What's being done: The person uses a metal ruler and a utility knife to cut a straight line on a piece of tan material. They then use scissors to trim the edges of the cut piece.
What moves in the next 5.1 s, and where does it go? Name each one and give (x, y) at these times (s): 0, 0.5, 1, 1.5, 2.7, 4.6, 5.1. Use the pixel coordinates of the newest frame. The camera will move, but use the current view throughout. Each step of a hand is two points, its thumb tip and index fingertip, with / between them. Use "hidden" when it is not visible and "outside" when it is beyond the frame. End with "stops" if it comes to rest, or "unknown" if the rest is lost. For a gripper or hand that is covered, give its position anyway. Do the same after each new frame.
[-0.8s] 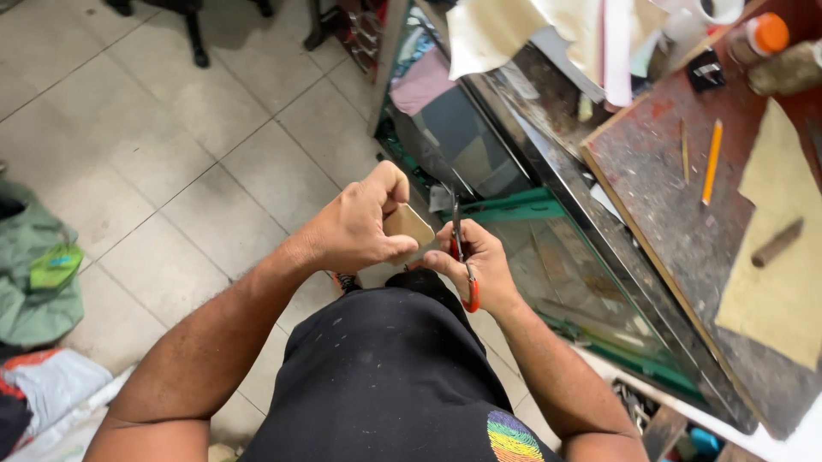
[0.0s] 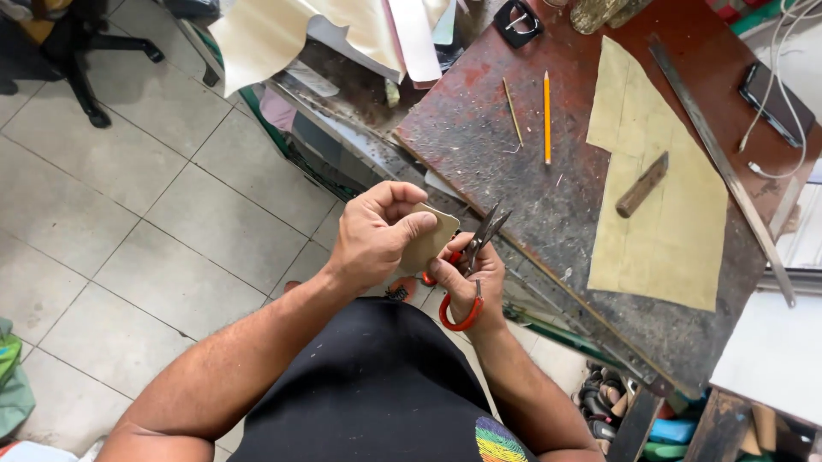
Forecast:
orange-handled scissors: (467, 261) (492, 281) (460, 263) (443, 253) (453, 259) (493, 128) (503, 154)
tan material strip: (432, 236) (447, 261) (427, 254) (414, 249) (423, 254) (440, 134) (440, 134)
left hand: (437, 219)/(430, 201) (461, 237)/(456, 197) (430, 225)/(445, 172) (414, 216)/(436, 162) (425, 224)/(446, 170) unknown
right hand: (429, 263)/(448, 247) (469, 283)/(469, 273) (438, 266)/(439, 257) (422, 255)/(426, 255) (433, 264)/(440, 260) (485, 156)/(499, 131) (570, 235)/(574, 216)

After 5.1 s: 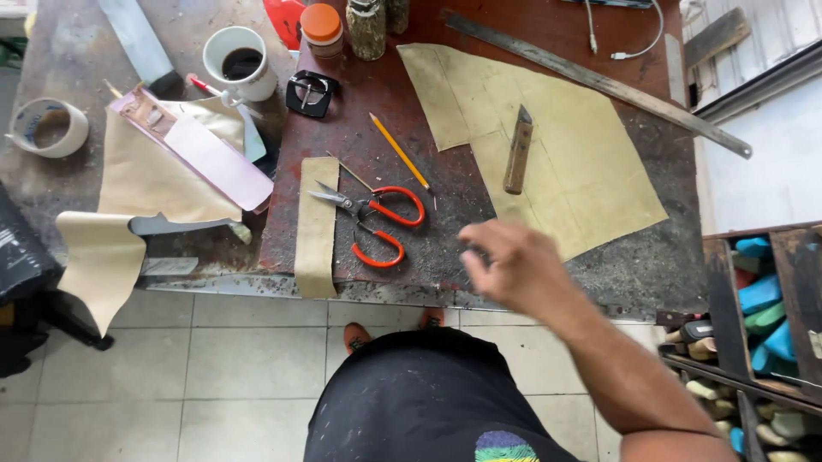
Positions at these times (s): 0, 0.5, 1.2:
wooden-handled utility knife: (518, 151) (529, 155) (706, 129)
right hand: (472, 253)/(463, 235) (532, 158)/(521, 162) (716, 162)/(709, 134)

